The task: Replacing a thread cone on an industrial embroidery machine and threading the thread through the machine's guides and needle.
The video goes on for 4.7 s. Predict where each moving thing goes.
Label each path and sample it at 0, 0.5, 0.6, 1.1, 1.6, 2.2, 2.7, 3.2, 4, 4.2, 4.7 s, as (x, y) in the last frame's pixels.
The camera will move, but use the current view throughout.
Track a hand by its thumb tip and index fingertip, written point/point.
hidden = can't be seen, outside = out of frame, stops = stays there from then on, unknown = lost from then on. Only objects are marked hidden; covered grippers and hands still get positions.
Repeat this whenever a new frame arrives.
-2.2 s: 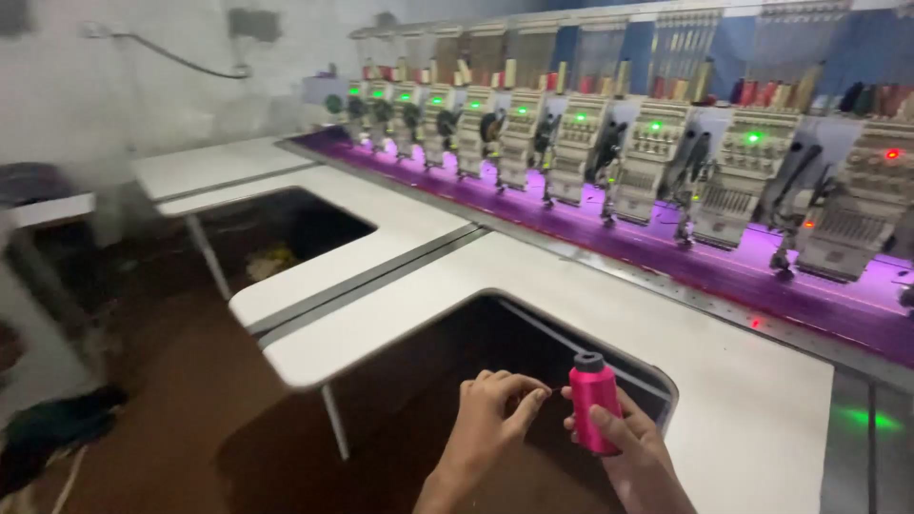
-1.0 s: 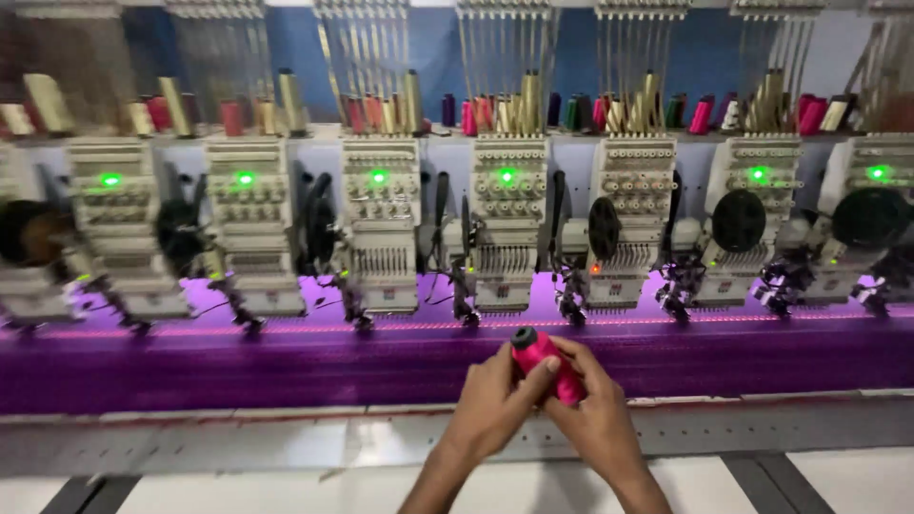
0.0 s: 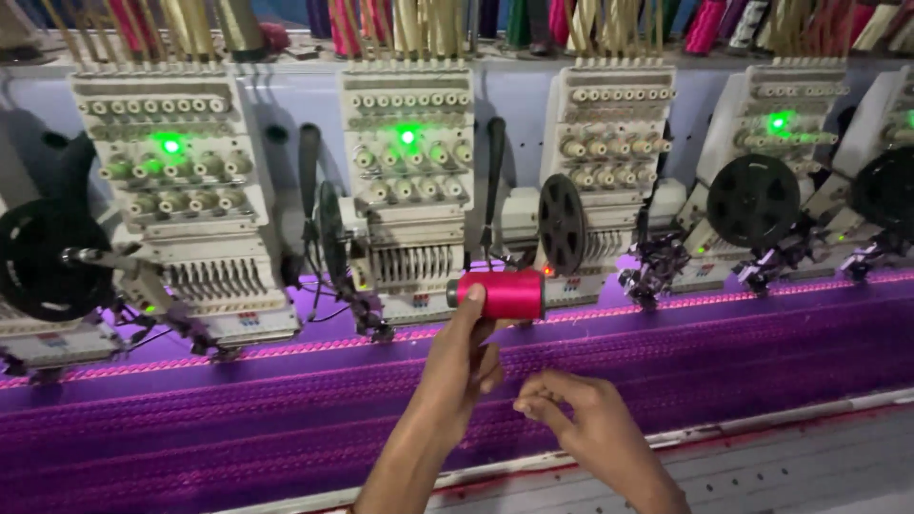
pink thread cone: (503, 296) (519, 230) (516, 195) (512, 81) (517, 5) outside outside outside outside outside outside
empty dark grey thread cone: (540, 24) (540, 24) (540, 24) (540, 24) outside outside outside outside outside outside outside
left hand: (479, 289)/(510, 303) (498, 204)/(492, 246) (504, 167)/(511, 210) (510, 46)/(503, 90) outside/(515, 28) outside outside outside outside outside outside
right hand: (520, 400)/(523, 407) (564, 272)/(557, 272) (559, 222)/(551, 219) (527, 49)/(517, 52) outside (522, 25)/(522, 23) (538, 30)/(517, 18) (533, 37)/(520, 36) (538, 43)/(530, 37) (535, 43)/(526, 37) (557, 30)/(545, 14)

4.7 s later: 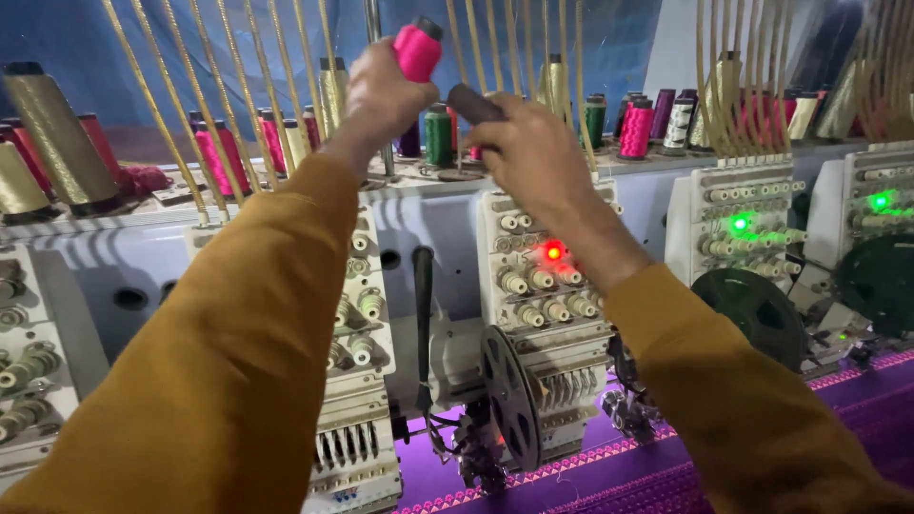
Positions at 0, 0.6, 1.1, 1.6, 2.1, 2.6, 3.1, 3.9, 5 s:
pink thread cone: (417, 53) (372, 59) (376, 94) (434, 101) (452, 140) stops
empty dark grey thread cone: (480, 111) (544, 223) (544, 241) (522, 215) (522, 207) (525, 216) (523, 218) (527, 216) (493, 460)
left hand: (431, 105)/(402, 51) (415, 107)/(375, 83) (376, 68)/(423, 121) (459, 110)/(429, 104) (430, 149)/(427, 147) (430, 170)/(420, 168) (442, 173)/(435, 172) (399, 137)/(387, 140) (444, 217)/(458, 216)
right hand: (480, 154)/(464, 138) (533, 247)/(535, 199) (528, 266)/(530, 238) (509, 241)/(510, 210) (511, 233)/(510, 208) (519, 225)/(511, 222) (513, 227)/(507, 226) (519, 226)/(510, 223) (478, 513)/(475, 453)

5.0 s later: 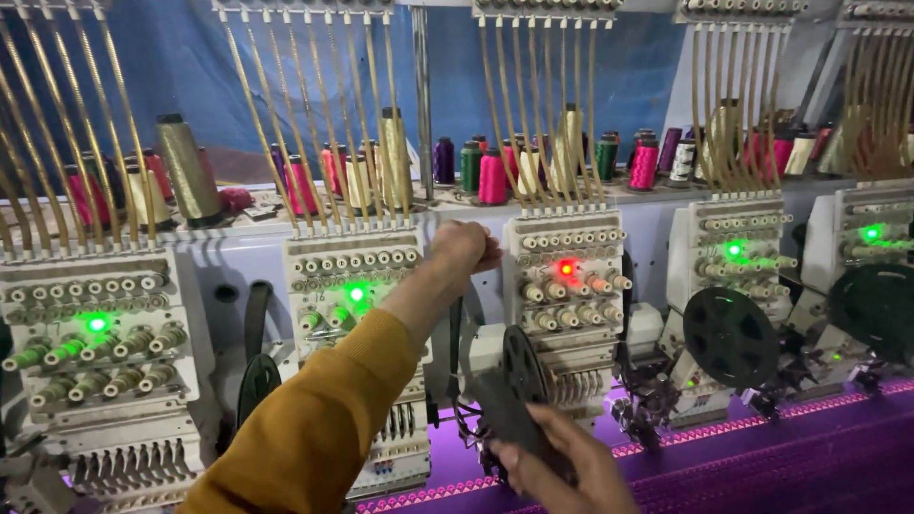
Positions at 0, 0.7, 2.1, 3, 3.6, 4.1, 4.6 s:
empty dark grey thread cone: (514, 421) (583, 323) (514, 430) hidden hidden outside outside
left hand: (479, 234)/(490, 234) (426, 186)/(437, 188) (430, 184)/(439, 174) (458, 181)/(459, 190) (471, 208)/(483, 203) (482, 208)/(501, 201) (469, 185)/(464, 196)
right hand: (503, 453)/(500, 416) (606, 335)/(588, 339) (533, 450)/(521, 425) (483, 296)/(462, 287) (443, 287)/(441, 296) (442, 291)/(451, 311) (529, 206)/(524, 190)

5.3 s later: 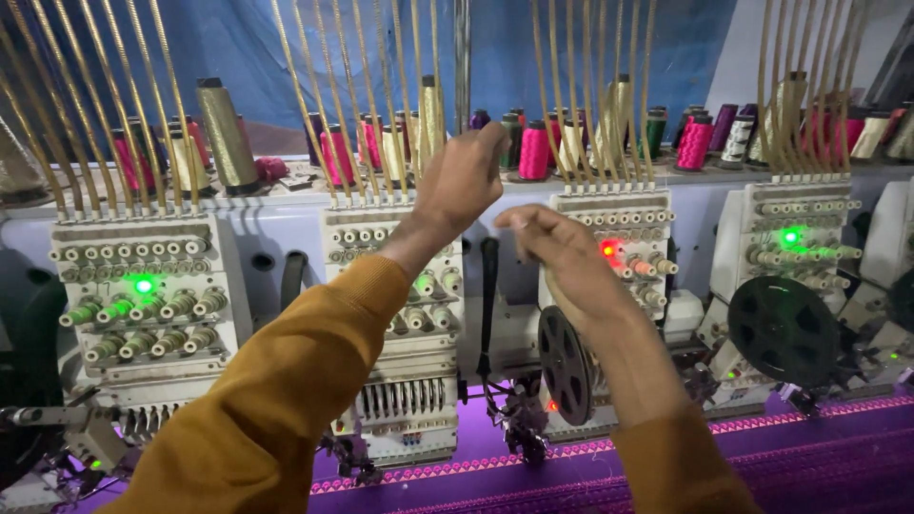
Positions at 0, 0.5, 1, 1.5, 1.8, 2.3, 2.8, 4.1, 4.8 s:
left hand: (498, 153)/(503, 152) (506, 161)/(513, 156) (502, 172)/(513, 165) (486, 138)/(493, 152) (493, 137)/(494, 155) (477, 132)/(478, 154) (497, 156)/(507, 119) (488, 164)/(479, 164) (518, 158)/(468, 156)
right hand: (516, 224)/(496, 216) (507, 236)/(505, 233) (489, 259)/(476, 251) (499, 286)/(498, 241) (511, 192)/(500, 98) (508, 141)/(497, 146) (505, 153)/(495, 151) (506, 159)/(509, 167) (515, 157)/(508, 160)

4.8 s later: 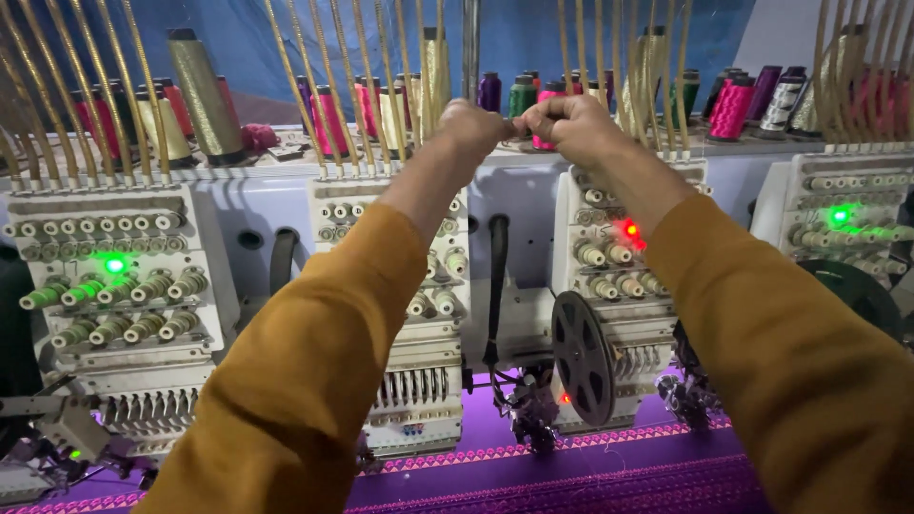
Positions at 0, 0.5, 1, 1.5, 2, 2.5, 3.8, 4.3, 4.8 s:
left hand: (530, 124)/(473, 123) (447, 117)/(450, 125) (434, 132)/(449, 141) (497, 307)/(478, 307) outside (578, 436)/(586, 429) (577, 456)/(593, 450) (584, 443)/(591, 456) outside
right hand: (527, 122)/(519, 126) (525, 132)/(528, 130) (526, 137)/(526, 133) (590, 197)/(581, 164) (614, 474)/(607, 467) (600, 463)/(589, 456) (629, 488)/(605, 462) (622, 453)/(604, 446) (611, 429)/(599, 425)

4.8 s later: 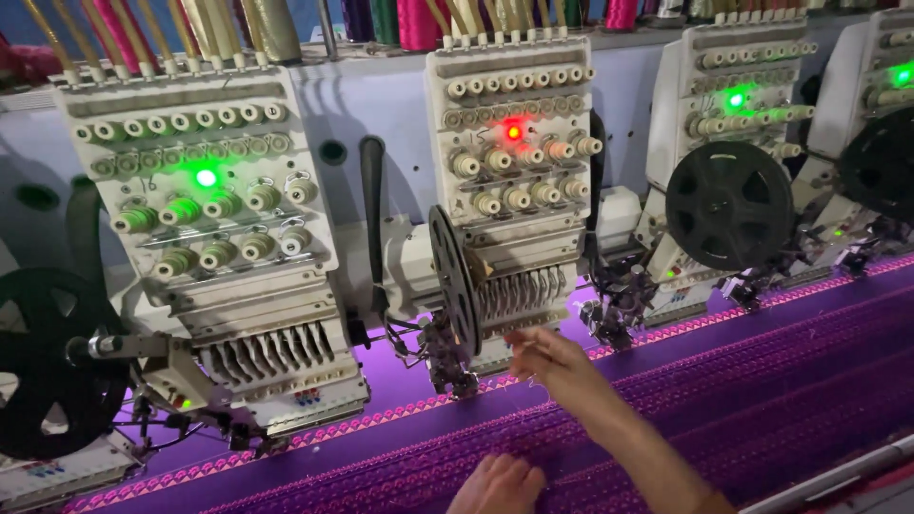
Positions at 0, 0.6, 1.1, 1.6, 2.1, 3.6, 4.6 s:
left hand: (539, 494)/(530, 486) (493, 453)/(508, 465) (494, 349)/(506, 348) (478, 407)/(488, 419) (495, 408)/(508, 409) (524, 481)/(549, 453) (514, 353)/(511, 369)
right hand: (511, 354)/(501, 352) (505, 366)/(504, 361) (504, 509)/(512, 498) (523, 407)/(500, 386) (512, 384)/(499, 376) (533, 403)/(524, 403) (520, 360)/(512, 363)

